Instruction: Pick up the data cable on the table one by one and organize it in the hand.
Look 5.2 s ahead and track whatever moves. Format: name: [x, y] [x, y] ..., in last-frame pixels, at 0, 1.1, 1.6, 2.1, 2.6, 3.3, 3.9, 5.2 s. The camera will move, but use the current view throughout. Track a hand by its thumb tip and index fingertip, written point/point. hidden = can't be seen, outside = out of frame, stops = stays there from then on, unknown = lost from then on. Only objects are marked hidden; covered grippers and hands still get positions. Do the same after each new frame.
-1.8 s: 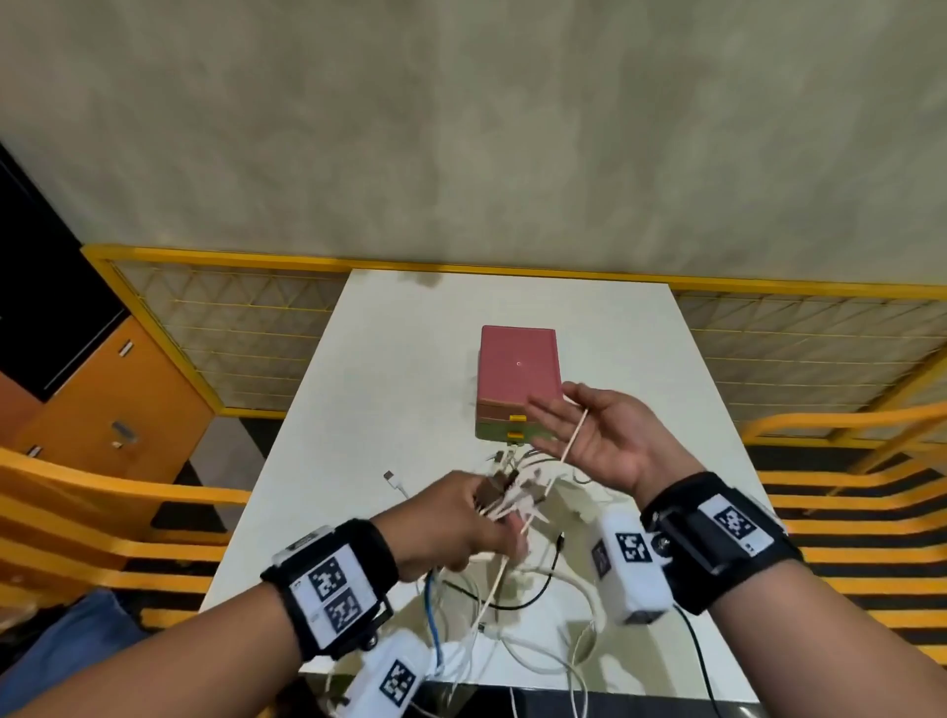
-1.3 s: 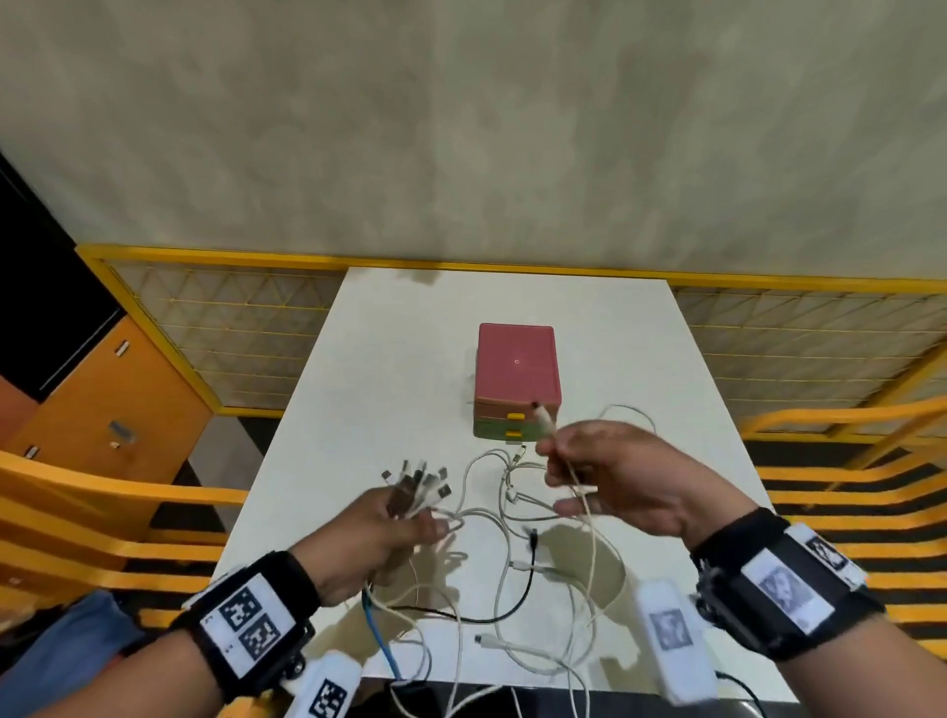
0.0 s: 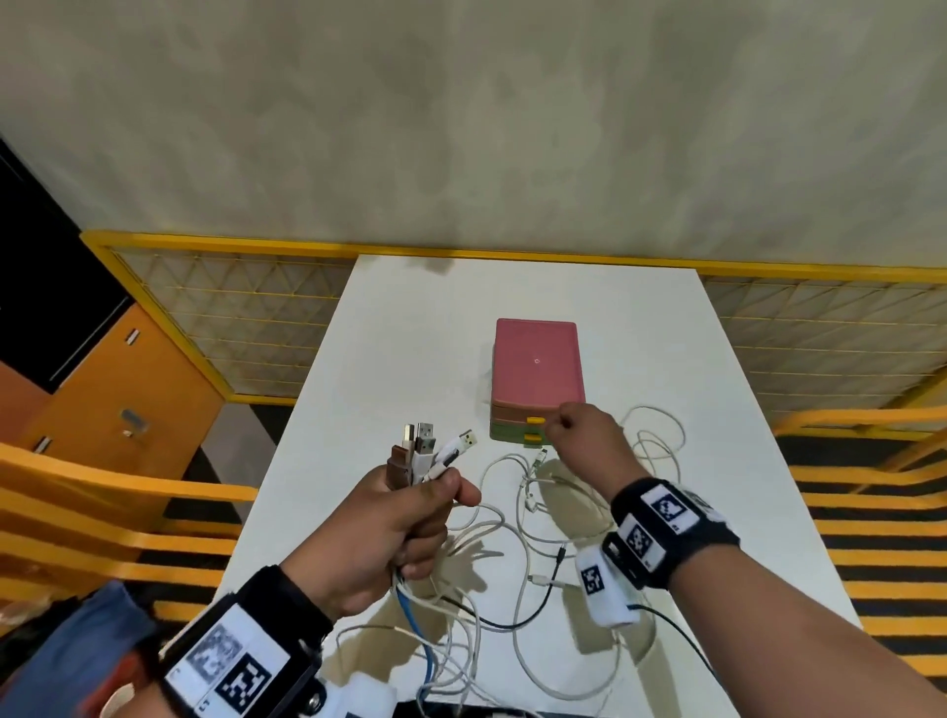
bundle of white, blue and black data cables: [436, 570] [489, 526] [498, 518] [485, 532] [422, 610] [517, 538] [467, 635] hidden
left hand: [452, 475]/[470, 500] [500, 420]/[531, 443] [502, 397]/[529, 409] [490, 392]/[519, 411] [439, 537]/[430, 572] [568, 457]/[568, 426] [497, 640]/[486, 614] unknown
right hand: [555, 426]/[556, 443] [545, 426]/[544, 415] [572, 423]/[572, 427] [525, 461]/[509, 511] [616, 398]/[614, 403] [546, 421]/[514, 406] [600, 390]/[597, 386] unknown

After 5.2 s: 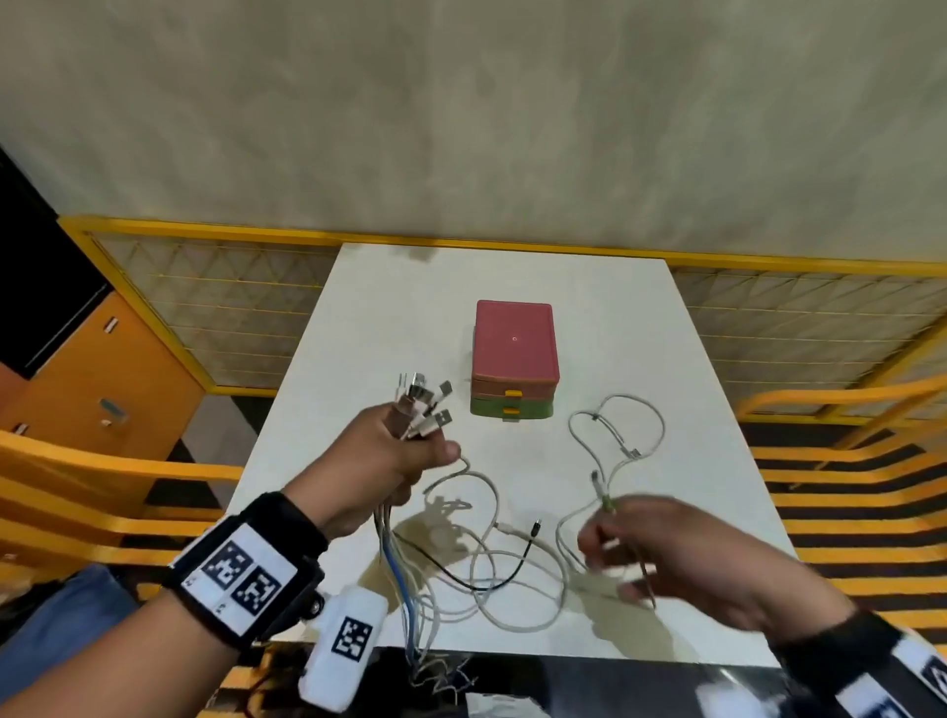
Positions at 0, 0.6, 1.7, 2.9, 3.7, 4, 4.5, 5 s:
bundle of white, blue and black data cables: hidden hidden [483, 471] [476, 475] [481, 491] [471, 532] [446, 494] [478, 509]
single white data cable: [610, 466] [610, 466] [610, 466] [610, 466] [601, 408] [562, 407] [560, 398] [568, 365]

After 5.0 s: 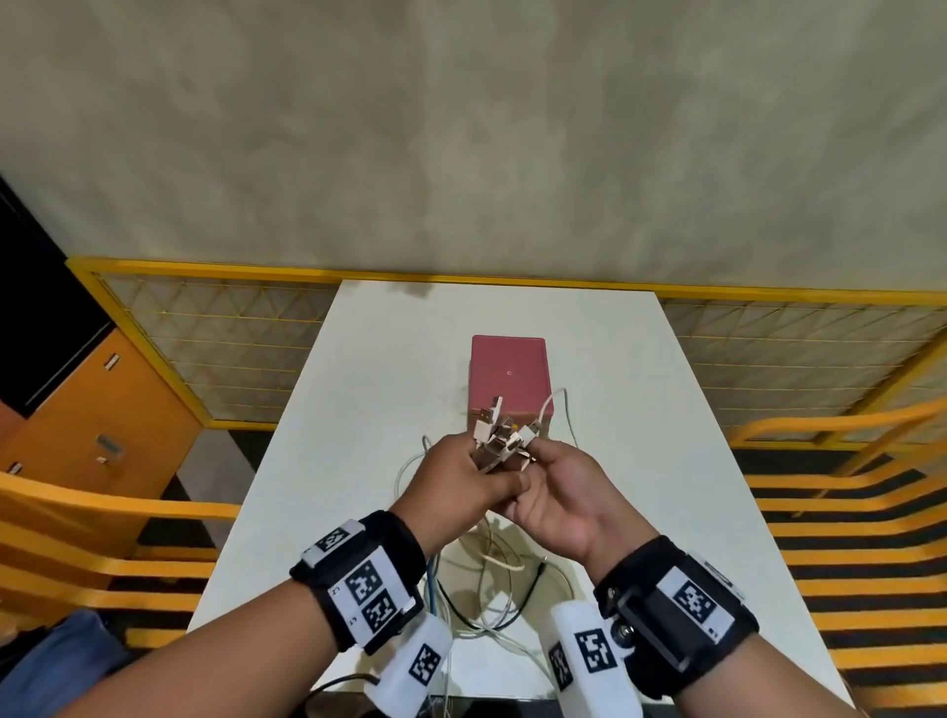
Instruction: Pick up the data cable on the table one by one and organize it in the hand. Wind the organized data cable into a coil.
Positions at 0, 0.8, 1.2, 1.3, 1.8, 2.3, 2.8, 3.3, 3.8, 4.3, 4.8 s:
bundle of white, blue and black data cables: [473, 548] [424, 558] [470, 537] [478, 544] [502, 537] [501, 504] [480, 566] [498, 480] [499, 437] [454, 477] [442, 467]
left hand: [527, 483]/[521, 470] [471, 456]/[465, 474] [523, 419]/[539, 451] [548, 422]/[559, 452] [570, 417]/[573, 407] [547, 411]/[601, 455] [553, 548]/[575, 662] [486, 454]/[501, 450] [461, 409]/[496, 424] [496, 431]/[509, 414] [453, 388]/[456, 325]

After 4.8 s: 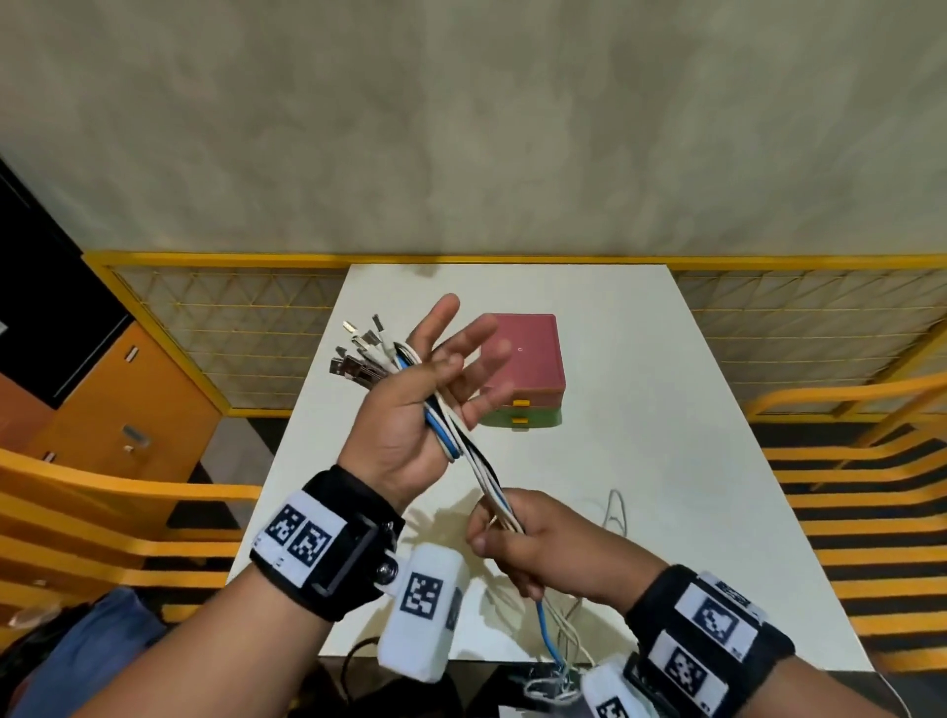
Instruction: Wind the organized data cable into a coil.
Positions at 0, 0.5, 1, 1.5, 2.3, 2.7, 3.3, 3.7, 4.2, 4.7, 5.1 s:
bundle of white, blue and black data cables: [456, 437] [489, 526] [478, 470] [465, 444] [461, 475] [488, 490] [456, 427] [466, 434] [443, 410] [513, 467] [535, 504]
left hand: [464, 358]/[465, 295] [530, 543]/[547, 580] [482, 410]/[522, 436] [476, 394]/[489, 375] [482, 399]/[511, 436] [509, 521]/[506, 537] [484, 376]/[487, 408] [492, 401]/[495, 377] [467, 380]/[476, 372] [556, 464]/[553, 474] [561, 482]/[574, 497]
right hand: [476, 541]/[477, 545] [517, 526]/[522, 532] [492, 475]/[460, 421] [479, 504]/[489, 501] [515, 594]/[521, 588] [522, 486]/[535, 490] [494, 478]/[481, 467] [492, 487]/[490, 459] [513, 470]/[514, 445] [521, 445]/[504, 459] [558, 408]/[509, 475]

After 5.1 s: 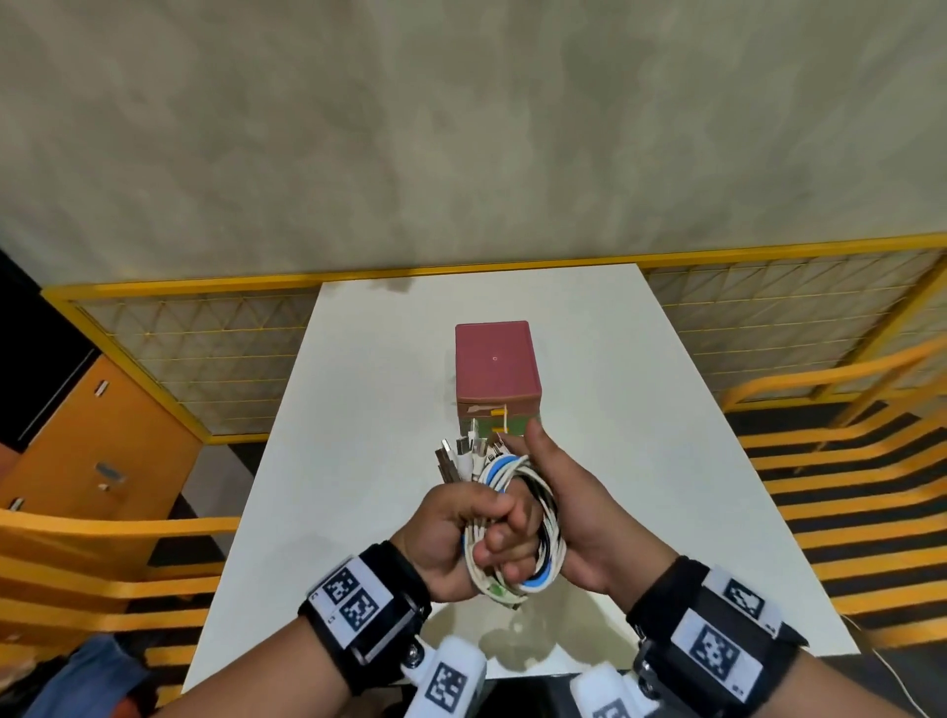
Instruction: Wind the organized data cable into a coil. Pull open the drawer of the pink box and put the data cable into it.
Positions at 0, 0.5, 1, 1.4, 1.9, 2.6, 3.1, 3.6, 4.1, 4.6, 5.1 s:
bundle of white, blue and black data cables: [507, 521] [496, 503] [493, 507] [499, 501] [501, 488] [492, 483] [429, 416] [473, 438] [497, 476] [502, 494] [483, 517]
left hand: [531, 497]/[544, 512] [516, 507]/[528, 494] [515, 522]/[532, 482] [492, 484]/[470, 435] [506, 461]/[506, 457] [494, 461]/[505, 442] [425, 405]/[425, 389] [467, 418]/[476, 402] [500, 458]/[508, 440] [511, 494]/[532, 457] [494, 499]/[507, 484]
right hand: [526, 421]/[483, 492] [489, 460]/[491, 408] [478, 482]/[475, 408] [485, 476]/[481, 437] [495, 449]/[486, 427] [499, 390]/[486, 380] [567, 384]/[545, 407] [504, 427]/[487, 419] [544, 396]/[486, 417] [498, 456]/[492, 433] [475, 435]/[468, 429]

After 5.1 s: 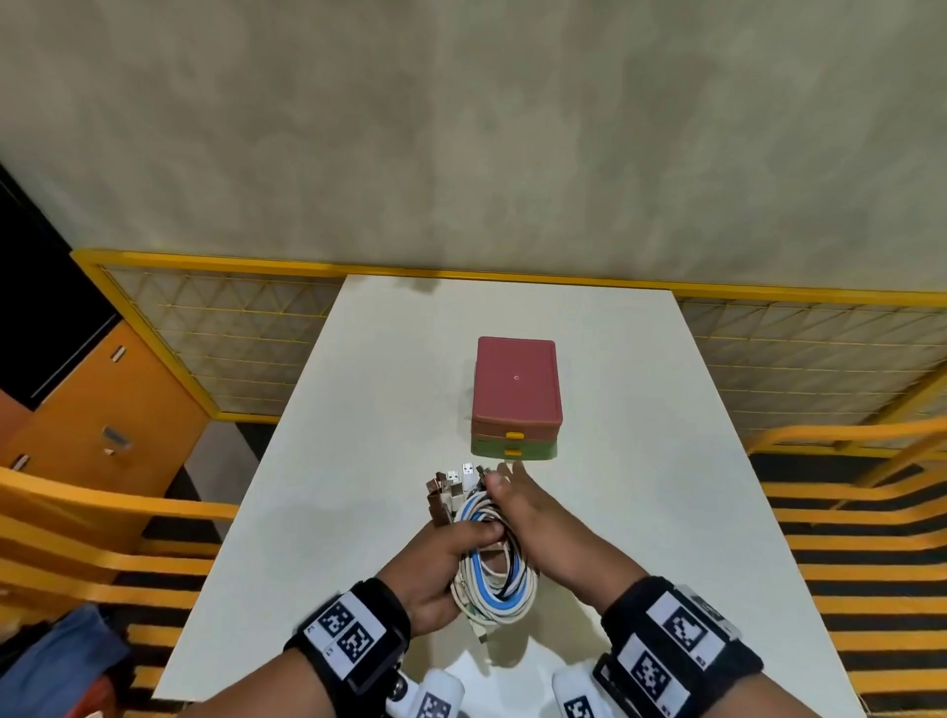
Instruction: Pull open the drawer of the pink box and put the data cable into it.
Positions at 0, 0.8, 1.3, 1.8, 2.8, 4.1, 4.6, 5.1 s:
bundle of white, blue and black data cables: [490, 555] [417, 500] [417, 497] [433, 516] [525, 473] [515, 469] [519, 459] [516, 453]
pink drawer with yellow handle: [515, 429] [512, 427] [513, 441] [514, 461] [520, 435] stops
left hand: [504, 538]/[519, 521] [421, 487]/[437, 480] [418, 482]/[434, 478] [436, 502]/[451, 497] [539, 461]/[528, 448] [506, 445]/[498, 446] [526, 467]/[509, 443] [525, 455]/[492, 441]
right hand: [492, 468]/[483, 454] [515, 434]/[509, 450] [517, 470]/[500, 480] [511, 511]/[502, 518] [549, 461]/[528, 469] [542, 431]/[541, 447] [541, 437]/[537, 455] [532, 448]/[534, 437]

